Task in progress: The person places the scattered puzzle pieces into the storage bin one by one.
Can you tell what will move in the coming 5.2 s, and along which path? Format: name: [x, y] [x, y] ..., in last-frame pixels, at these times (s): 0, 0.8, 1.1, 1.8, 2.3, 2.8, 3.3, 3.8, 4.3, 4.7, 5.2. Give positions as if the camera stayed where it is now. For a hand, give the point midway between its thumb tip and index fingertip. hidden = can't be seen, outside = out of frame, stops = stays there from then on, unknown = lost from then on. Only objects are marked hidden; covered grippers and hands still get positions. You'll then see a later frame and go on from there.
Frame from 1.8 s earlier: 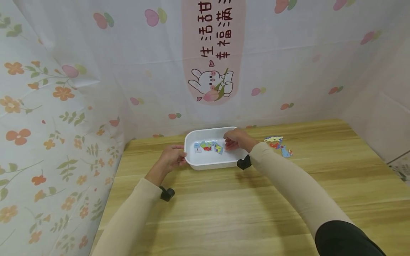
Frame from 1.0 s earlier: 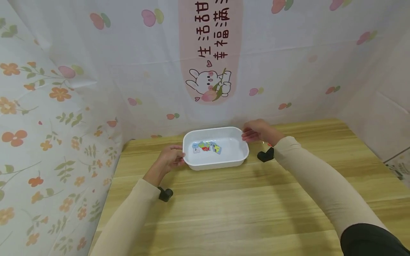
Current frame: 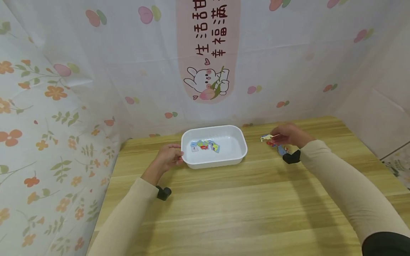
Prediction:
red and orange puzzle piece: [271, 144] [271, 144] [271, 144] [267, 141] [267, 138] [264, 134] [256, 129] [244, 127] [233, 130] [225, 132] [221, 135]
right hand: [273, 134] [274, 143] [274, 144] [272, 147] [274, 142] [269, 133] [260, 126] [249, 125] [239, 128] [230, 130] [226, 133]

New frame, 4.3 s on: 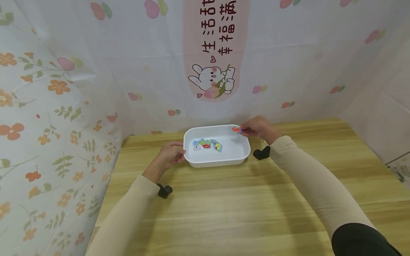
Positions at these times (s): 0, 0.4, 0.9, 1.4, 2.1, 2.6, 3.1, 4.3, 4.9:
red and orange puzzle piece: [237, 130] [229, 132] [224, 135] [221, 139] stops
right hand: [242, 128] [234, 130] [230, 132] [228, 137] [228, 136] [227, 134] [233, 129] [266, 127] [282, 136]

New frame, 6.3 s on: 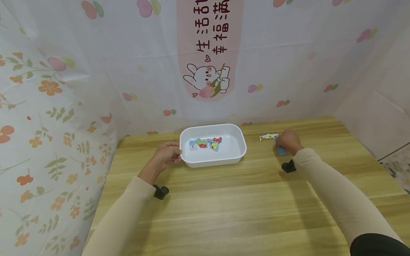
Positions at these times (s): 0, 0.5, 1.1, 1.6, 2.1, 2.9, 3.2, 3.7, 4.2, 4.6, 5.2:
light blue puzzle piece: [281, 150] [280, 149] [268, 141] [256, 135] [246, 134] [228, 140] [224, 142] stops
right hand: [282, 146] [281, 145] [272, 136] [262, 129] [252, 129] [235, 132] [235, 132] [231, 135] [231, 136] [228, 136] [232, 129]

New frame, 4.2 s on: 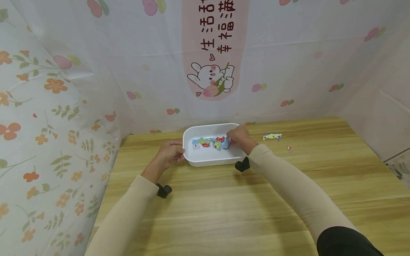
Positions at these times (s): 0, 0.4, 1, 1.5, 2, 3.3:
right hand: [234, 135] [232, 135] [235, 129] [246, 123] [265, 120] [296, 137]

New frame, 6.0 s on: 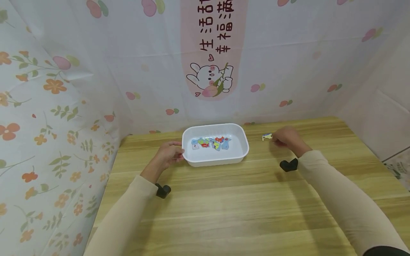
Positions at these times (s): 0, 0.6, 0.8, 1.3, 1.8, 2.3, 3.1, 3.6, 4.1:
tiny red and white puzzle piece: hidden [255, 131] [248, 129] [234, 133] [231, 141] [230, 145] stops

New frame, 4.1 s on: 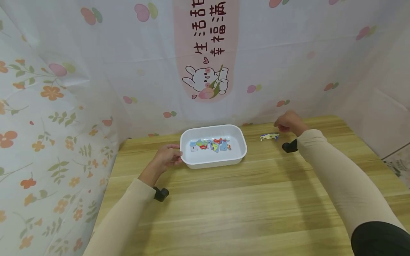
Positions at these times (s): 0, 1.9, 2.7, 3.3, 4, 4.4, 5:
long yellow and blue puzzle piece: [270, 136] [266, 137] [267, 136] [267, 134] [266, 132] [258, 127] [232, 131]
right hand: [279, 125] [277, 136] [275, 137] unknown

